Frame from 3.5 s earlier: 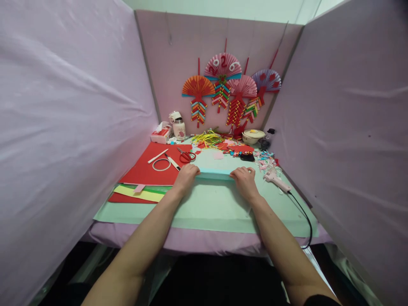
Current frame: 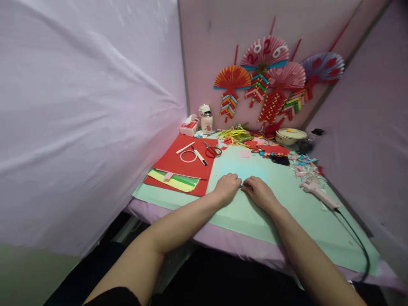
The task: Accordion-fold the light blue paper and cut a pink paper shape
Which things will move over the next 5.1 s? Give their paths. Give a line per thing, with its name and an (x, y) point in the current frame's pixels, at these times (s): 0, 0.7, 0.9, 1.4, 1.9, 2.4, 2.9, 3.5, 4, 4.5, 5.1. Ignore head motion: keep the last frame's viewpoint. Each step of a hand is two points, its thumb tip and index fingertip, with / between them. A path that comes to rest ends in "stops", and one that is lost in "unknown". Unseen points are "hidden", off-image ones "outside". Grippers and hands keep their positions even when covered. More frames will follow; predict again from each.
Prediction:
left hand: (239, 185)/(238, 185) (231, 179)/(230, 181) (230, 178)/(229, 181) (225, 177)/(225, 178) (224, 177)/(222, 174) (227, 178)/(225, 178) (233, 181)/(231, 182) (232, 179)/(223, 178) stops
right hand: (244, 186)/(244, 188) (255, 188)/(256, 189) (260, 188)/(260, 190) (266, 188)/(269, 192) (267, 188)/(270, 192) (265, 188)/(270, 193) (248, 183)/(248, 184) (247, 183)/(251, 188) (249, 184)/(256, 189) (262, 188)/(267, 191) (264, 188)/(270, 192)

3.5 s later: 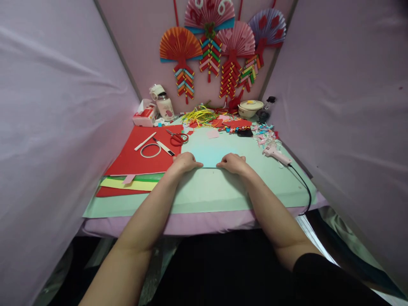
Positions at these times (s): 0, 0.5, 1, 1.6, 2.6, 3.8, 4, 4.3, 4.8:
light blue paper sheet: (210, 157) (210, 157) (216, 158) (216, 158) (215, 158) (215, 159) (215, 157) (221, 158) (213, 157)
left hand: (203, 165)/(194, 166) (199, 165)/(192, 166) (200, 165)/(191, 166) (200, 165)/(191, 165) (209, 171)/(213, 168) (194, 173)/(198, 174) (195, 172)/(198, 174) (210, 167)/(209, 168) (212, 165)/(211, 167)
right hand: (217, 165)/(223, 168) (220, 165)/(227, 168) (231, 165)/(237, 167) (234, 165)/(239, 167) (225, 173)/(218, 166) (241, 175)/(237, 174) (239, 172)/(237, 173) (234, 166)/(236, 168) (215, 165)/(215, 164)

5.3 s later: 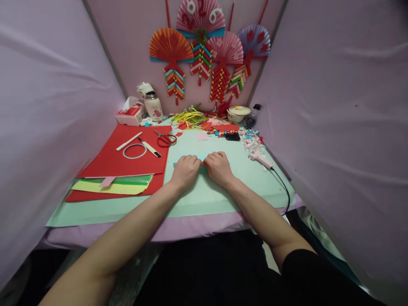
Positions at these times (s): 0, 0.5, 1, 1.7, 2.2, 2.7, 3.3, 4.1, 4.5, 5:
light blue paper sheet: (201, 159) (201, 159) (200, 157) (199, 157) (198, 155) (198, 154) (198, 153) (198, 153) (197, 152) (210, 151)
left hand: (199, 165)/(198, 167) (197, 163)/(196, 166) (194, 162)/(193, 164) (188, 161)/(188, 162) (184, 159)/(182, 161) (176, 158)/(181, 161) (172, 157)/(177, 158) (173, 156)/(175, 158) (174, 155)/(175, 157) (193, 161)/(195, 162)
right hand: (204, 162)/(205, 165) (202, 162)/(206, 165) (204, 160)/(207, 163) (210, 159)/(213, 163) (212, 158)/(216, 163) (216, 157)/(216, 160) (220, 155)/(220, 160) (220, 154)/(221, 159) (221, 153)/(223, 158) (217, 149)/(215, 158)

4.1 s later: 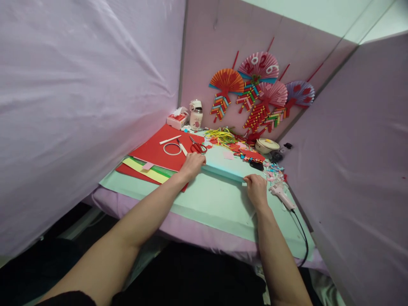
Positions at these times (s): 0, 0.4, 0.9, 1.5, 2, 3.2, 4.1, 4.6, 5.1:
light blue paper sheet: (226, 167) (225, 167) (238, 170) (227, 174) (225, 175) (226, 176) (225, 175) (226, 176) (231, 178)
left hand: (204, 163)/(204, 165) (204, 162)/(204, 164) (222, 173)/(222, 174) (202, 152)/(203, 154) (218, 181)/(217, 182) (213, 176)/(207, 177) (210, 176)/(202, 175) (210, 176)/(200, 173) (220, 179)/(220, 180)
right hand: (245, 176)/(244, 181) (247, 175)/(247, 180) (245, 170)/(239, 178) (239, 181)/(233, 175) (232, 184)/(229, 184) (238, 186)/(241, 191) (241, 187)/(245, 193) stops

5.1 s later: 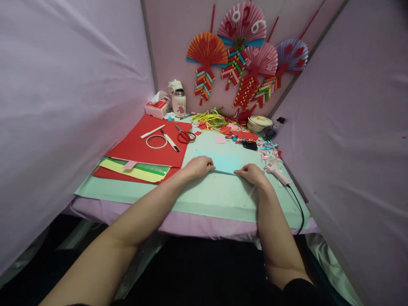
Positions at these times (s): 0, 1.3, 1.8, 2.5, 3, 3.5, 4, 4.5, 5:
left hand: (212, 167)/(212, 168) (213, 170)/(202, 161) (209, 169)/(203, 166) (216, 170)/(213, 171) (209, 167)/(199, 165) (202, 165)/(193, 165) (201, 165)/(192, 163) (201, 164)/(194, 161) (209, 173)/(216, 169)
right hand: (235, 172)/(240, 176) (223, 171)/(232, 170) (228, 173)/(234, 174) (218, 170)/(220, 172) (225, 169)/(232, 174) (234, 171)/(239, 175) (233, 171)/(240, 174) (233, 171)/(241, 172) (232, 176)/(221, 168)

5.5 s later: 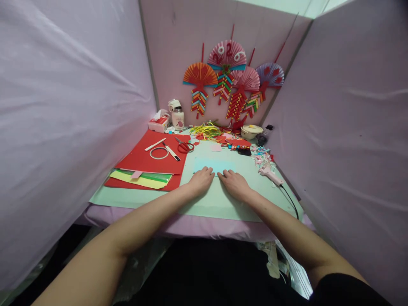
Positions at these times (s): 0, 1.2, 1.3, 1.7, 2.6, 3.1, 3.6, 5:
left hand: (211, 178)/(213, 178) (202, 177)/(206, 177) (202, 177)/(207, 177) (203, 176)/(205, 179) (213, 170)/(212, 172) (212, 169)/(211, 171) (208, 167)/(210, 171) (204, 167)/(207, 158)
right hand: (225, 180)/(219, 174) (236, 182)/(229, 176) (236, 182)/(229, 176) (232, 177)/(229, 179) (217, 168)/(217, 172) (218, 169)/(218, 174) (220, 169)/(219, 173) (227, 167)/(225, 171)

